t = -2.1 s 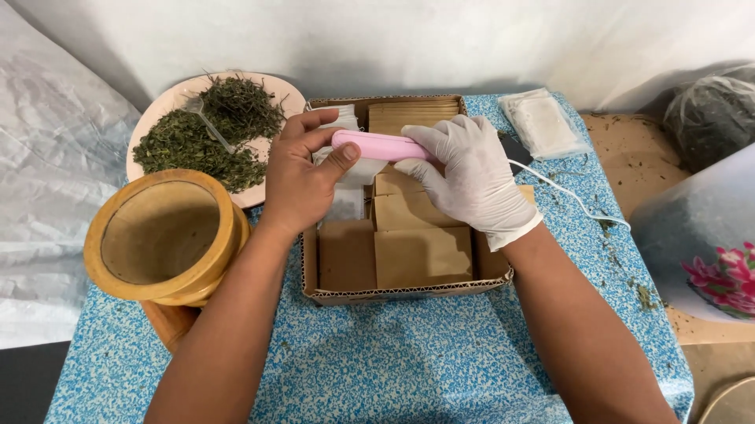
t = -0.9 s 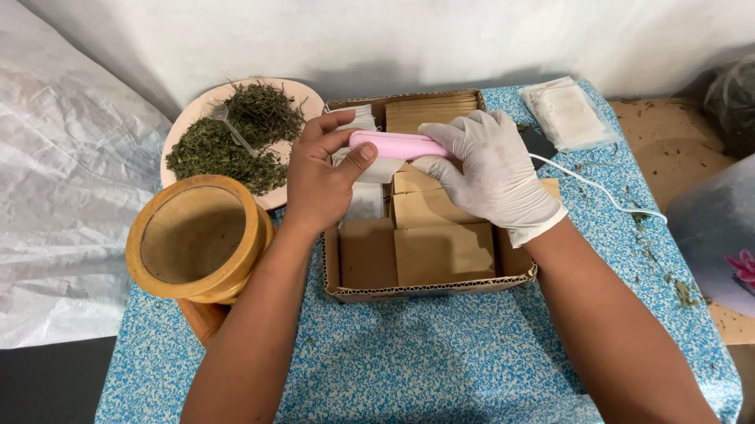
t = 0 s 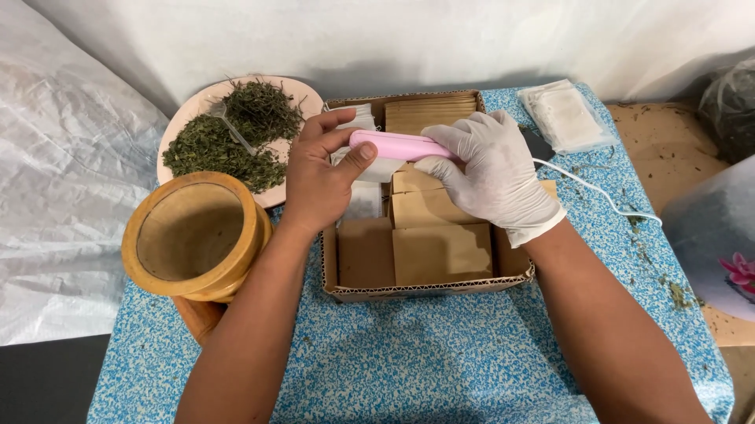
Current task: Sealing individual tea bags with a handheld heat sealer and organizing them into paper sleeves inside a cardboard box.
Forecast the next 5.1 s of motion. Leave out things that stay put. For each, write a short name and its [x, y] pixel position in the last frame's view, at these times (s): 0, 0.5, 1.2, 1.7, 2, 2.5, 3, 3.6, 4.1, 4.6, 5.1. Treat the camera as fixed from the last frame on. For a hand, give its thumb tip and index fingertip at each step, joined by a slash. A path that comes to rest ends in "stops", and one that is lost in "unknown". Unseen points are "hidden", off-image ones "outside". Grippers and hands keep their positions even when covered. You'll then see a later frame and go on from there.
pink handheld heat sealer: [425, 148] [423, 148] [423, 152] [425, 157] [434, 170] [470, 158] [602, 183] [660, 240] [640, 250] [642, 246] [641, 244]
white tea bag: [377, 170] [377, 168] [378, 176] [382, 183] [390, 193] [413, 202] stops
brown paper sleeve: [546, 190] [546, 190] [546, 190] [546, 190] [546, 190] [546, 190] [546, 190] [546, 190] [546, 190] [546, 190] [573, 221]
left hand: [374, 145]/[369, 133] [374, 145]/[369, 134] [373, 145]/[371, 141] [379, 150]/[375, 159] [385, 162]/[377, 173] [418, 164]/[400, 130] [542, 177]/[548, 129] [608, 214]/[620, 195] [591, 224]/[609, 203] [587, 224]/[609, 190] [523, 217]/[543, 174]
right hand: [416, 163]/[420, 140] [415, 163]/[419, 140] [415, 166]/[422, 150] [415, 166]/[435, 169] [423, 175]/[452, 186] [462, 181]/[473, 144] [576, 205]/[614, 161] [633, 258]/[684, 229] [618, 260]/[663, 239] [629, 252]/[671, 231] [571, 248]/[589, 216]

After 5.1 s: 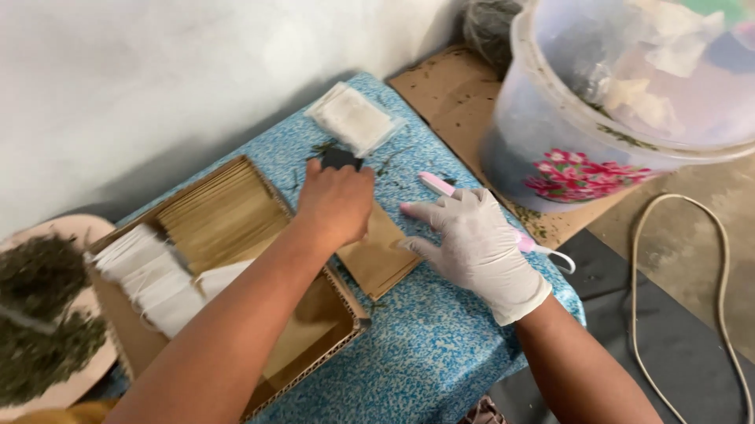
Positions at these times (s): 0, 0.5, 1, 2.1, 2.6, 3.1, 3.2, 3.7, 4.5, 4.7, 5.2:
brown paper sleeve: [375, 247] [339, 220] [137, 284] [156, 300] [159, 302] [156, 304] [159, 301] [159, 302] [151, 307] [148, 308] [142, 308]
left hand: [365, 235]/[362, 186] [330, 181]/[328, 169] [119, 293]/[33, 231] [225, 315]/[122, 264] [225, 319]/[125, 264] [224, 318]/[123, 265] [224, 317]/[125, 264] [224, 316]/[126, 265] [227, 316]/[128, 261] [220, 314]/[146, 266] [187, 312]/[149, 269]
right hand: [411, 246]/[408, 213] [364, 234]/[367, 170] [212, 238]/[192, 189] [209, 277]/[173, 238] [202, 277]/[172, 237] [206, 280]/[164, 248] [209, 278]/[165, 247] [211, 274]/[170, 246] [206, 281]/[161, 244] stops

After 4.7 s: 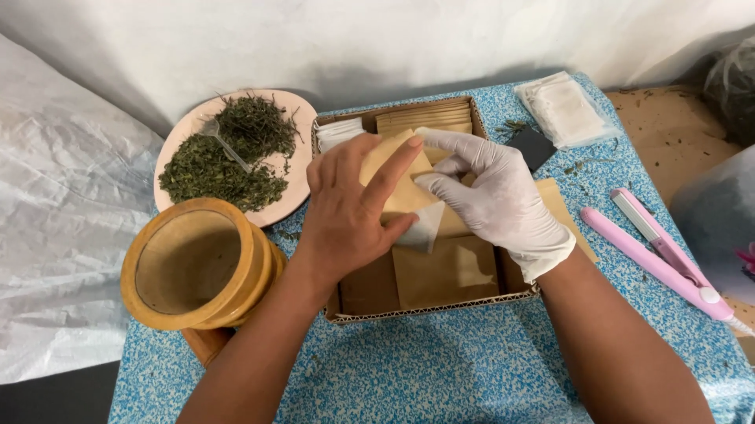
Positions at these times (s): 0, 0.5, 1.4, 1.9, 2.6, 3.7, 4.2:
brown paper sleeve: [396, 177] [395, 174] [355, 172] [382, 150] [401, 172] [400, 198] [401, 188]
left hand: [417, 216]/[415, 142] [394, 200]/[421, 144] [404, 192]/[305, 120] [386, 183]/[315, 125] [422, 216]/[392, 143] [435, 237]/[395, 149] [430, 233]/[391, 146]
right hand: [427, 181]/[415, 135] [428, 185]/[414, 131] [407, 233]/[396, 166] [428, 170]/[421, 172] [446, 148]/[434, 131] [419, 188]/[405, 166] [418, 177]/[405, 166]

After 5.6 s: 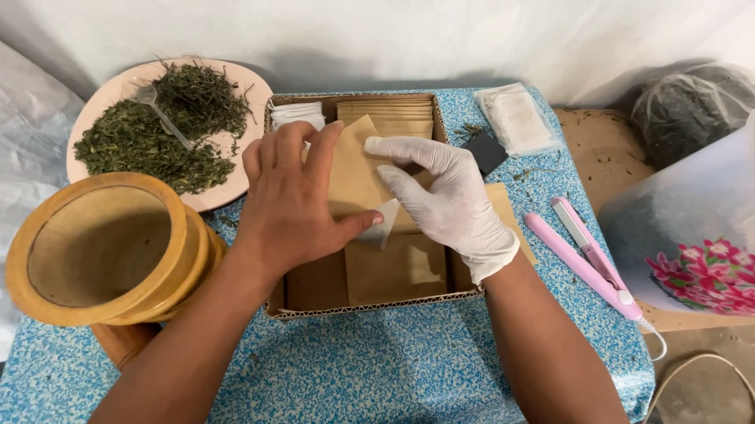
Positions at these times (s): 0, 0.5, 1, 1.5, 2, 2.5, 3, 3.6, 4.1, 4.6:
left hand: [380, 218]/[337, 131] [379, 213]/[337, 131] [377, 217]/[337, 129] [373, 218]/[338, 127] [370, 210]/[337, 120] [371, 207]/[348, 117] [358, 198]/[377, 153] [358, 208]/[368, 146] [354, 204]/[374, 153] [361, 207]/[369, 161]
right hand: [380, 169]/[369, 148] [380, 169]/[367, 151] [388, 167]/[368, 155] [386, 166]/[368, 159] [379, 170]/[369, 153] [381, 171]/[398, 147] [386, 161]/[387, 137] [382, 166]/[378, 140] [388, 178]/[378, 125] [392, 165]/[381, 126]

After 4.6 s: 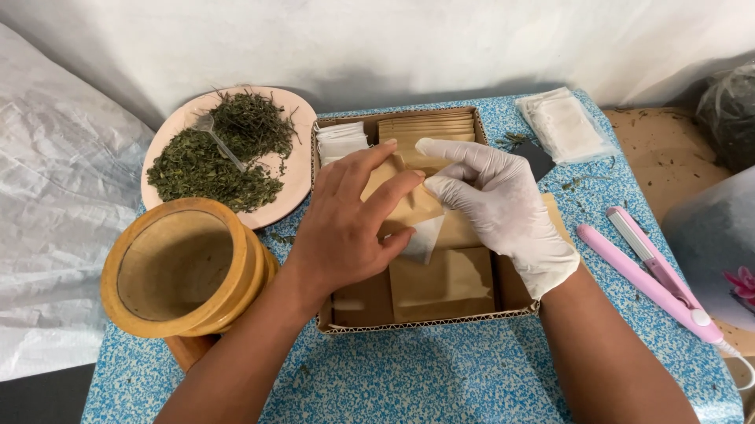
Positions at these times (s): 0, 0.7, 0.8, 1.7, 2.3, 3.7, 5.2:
left hand: [404, 226]/[413, 182] [413, 235]/[419, 176] [410, 238]/[421, 174] [403, 231]/[419, 184] [400, 230]/[414, 194] [398, 227]/[384, 143] [410, 239]/[391, 154]
right hand: [435, 184]/[423, 146] [428, 196]/[407, 157] [423, 203]/[406, 153] [425, 192]/[424, 132] [430, 197]/[425, 127] [423, 194]/[440, 114] [431, 192]/[433, 127]

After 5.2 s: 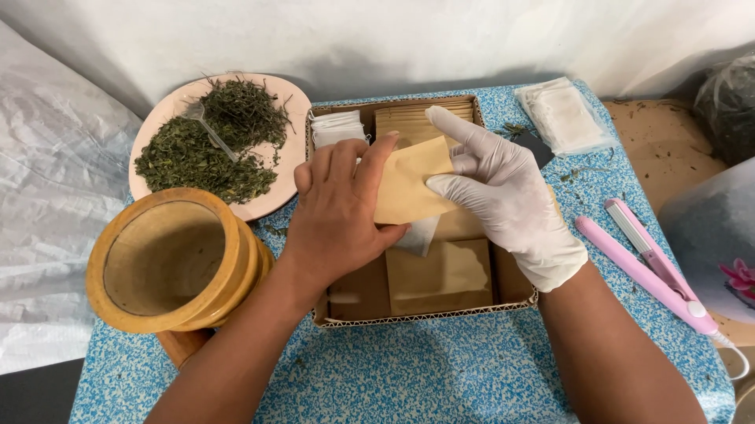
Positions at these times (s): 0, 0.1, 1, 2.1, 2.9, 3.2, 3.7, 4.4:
brown paper sleeve: [405, 184] [405, 184] [405, 178] [394, 182] [388, 188] [391, 192] [392, 182] [390, 185]
left hand: [409, 230]/[391, 142] [408, 229]/[392, 143] [400, 219]/[386, 138] [414, 216]/[389, 135] [418, 216]/[385, 128] [423, 223]/[380, 127] [416, 215]/[386, 140] [413, 221]/[382, 153]
right hand: [432, 181]/[434, 114] [434, 182]/[433, 114] [426, 189]/[432, 108] [440, 183]/[411, 70] [426, 187]/[385, 101] [428, 197]/[390, 89] [419, 148]/[409, 83] [430, 193]/[412, 115]

